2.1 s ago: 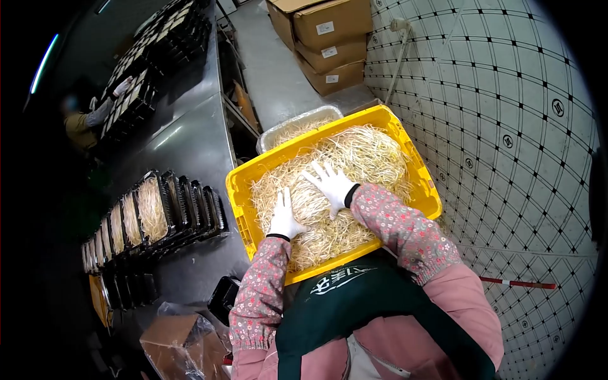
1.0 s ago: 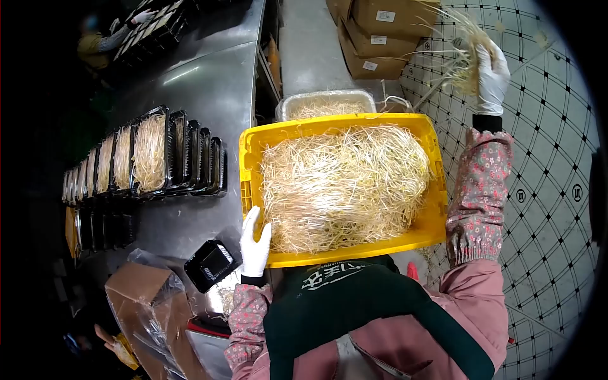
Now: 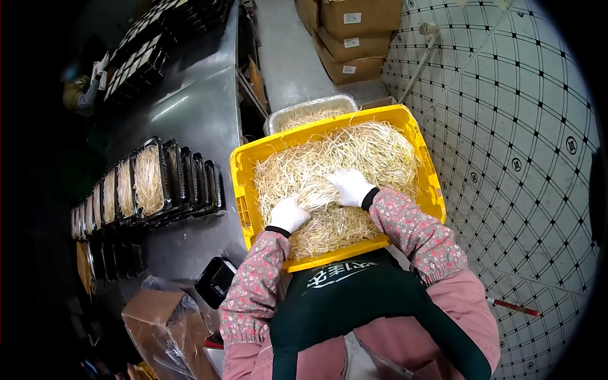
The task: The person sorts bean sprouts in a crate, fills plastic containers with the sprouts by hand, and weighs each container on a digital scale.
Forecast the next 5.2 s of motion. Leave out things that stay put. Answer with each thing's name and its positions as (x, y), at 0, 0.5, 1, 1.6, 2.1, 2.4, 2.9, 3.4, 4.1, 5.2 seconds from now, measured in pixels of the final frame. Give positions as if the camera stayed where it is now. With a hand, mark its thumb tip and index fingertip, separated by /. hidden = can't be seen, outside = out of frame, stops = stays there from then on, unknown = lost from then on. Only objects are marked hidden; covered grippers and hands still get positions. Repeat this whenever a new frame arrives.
left hand: (309, 215)/(299, 201) (302, 252)/(302, 228) (295, 226)/(278, 187) (305, 212)/(290, 181) (292, 220)/(289, 211) (288, 225)/(283, 214) (282, 223)/(277, 211) (293, 224)/(290, 204) (327, 244)/(326, 223) (305, 223)/(302, 205)
right hand: (339, 193)/(327, 178) (332, 176)/(326, 151) (383, 159)/(389, 124) (336, 201)/(316, 161) (359, 177)/(348, 143) (372, 162)/(373, 123) (340, 182)/(334, 159) (329, 111)/(322, 83) (383, 154)/(388, 125) (350, 207)/(335, 186)

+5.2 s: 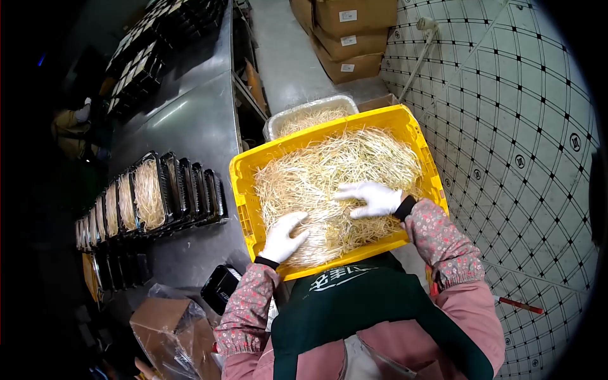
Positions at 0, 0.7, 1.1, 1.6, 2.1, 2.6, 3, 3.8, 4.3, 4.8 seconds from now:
left hand: (306, 230)/(303, 213) (313, 216)/(291, 186) (307, 219)/(293, 208) (307, 230)/(293, 199) (328, 235)/(323, 216) (326, 236)/(320, 212) (311, 191)/(307, 173) (320, 201)/(309, 154) (304, 210)/(295, 190) (318, 194)/(302, 169)
right hand: (352, 213)/(336, 193) (336, 200)/(320, 173) (356, 154)/(354, 147) (344, 124)/(338, 100) (379, 181)/(385, 138) (373, 170)/(358, 128) (354, 162)/(353, 137) (354, 192)/(338, 148) (429, 118)/(443, 99) (390, 153)/(393, 124)

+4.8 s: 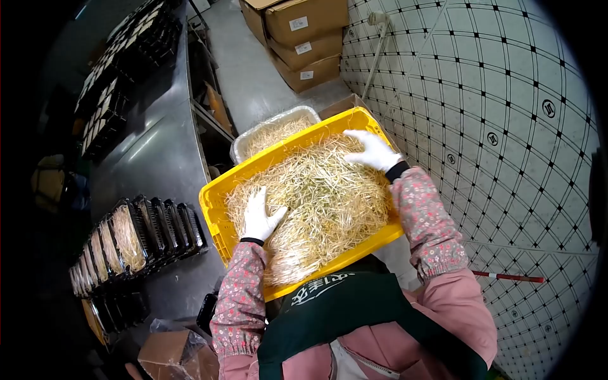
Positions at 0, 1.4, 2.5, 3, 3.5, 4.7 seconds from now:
left hand: (285, 212)/(267, 190) (293, 235)/(290, 214) (274, 223)/(269, 203) (273, 235)/(269, 214) (274, 236)/(266, 218) (287, 233)/(281, 220)
right hand: (350, 160)/(350, 129) (333, 226)/(315, 198) (325, 185)/(314, 147) (340, 173)/(340, 139) (302, 149)/(299, 134) (358, 157)/(357, 145)

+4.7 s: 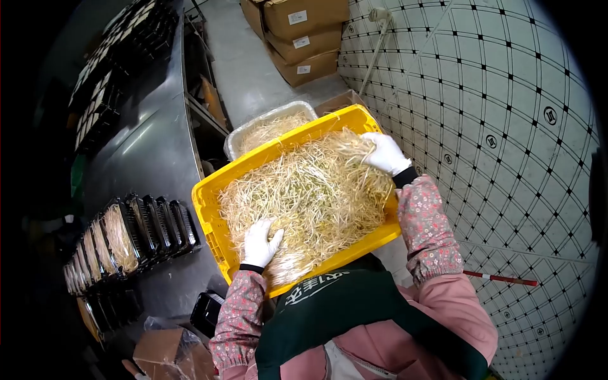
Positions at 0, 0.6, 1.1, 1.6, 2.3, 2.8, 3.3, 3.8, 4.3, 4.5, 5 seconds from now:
black plastic tray: (208, 314) (208, 314) (208, 314) (208, 314) (208, 314) (208, 314) (208, 314) (208, 314) (209, 311) (210, 311) (213, 353)
handful of bean sprouts: hidden hidden hidden hidden hidden hidden (245, 222) (250, 226) (246, 213) (260, 212) (255, 210)
left hand: (282, 233)/(275, 219) (283, 230)/(275, 215) (284, 230)/(277, 213) (268, 216)/(243, 177) (261, 224)/(242, 204) (225, 227)/(230, 218) (209, 275)/(208, 260) (200, 338)/(194, 341) (205, 323)/(205, 324) (207, 327)/(207, 328) (211, 366)/(206, 362)
right hand: (355, 157)/(355, 144) (316, 170)/(331, 136) (302, 173)/(289, 143) (302, 204)/(285, 158) (270, 195)/(251, 174) (250, 220)/(246, 188) (267, 236)/(241, 194) (269, 234)/(253, 208) (270, 217)/(243, 182) (280, 217)/(251, 186) (272, 210)/(248, 186)

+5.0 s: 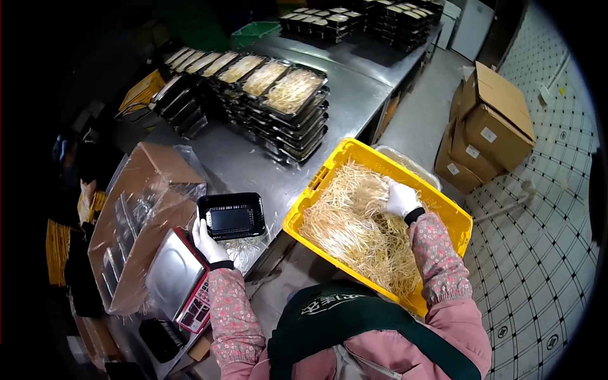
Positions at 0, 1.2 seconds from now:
black plastic tray: (232, 216) (158, 279)
handful of bean sprouts: (373, 194) (164, 263)
left hand: (202, 221)/(200, 215) (158, 281)/(141, 273)
right hand: (382, 206)/(386, 179) (166, 283)/(155, 270)

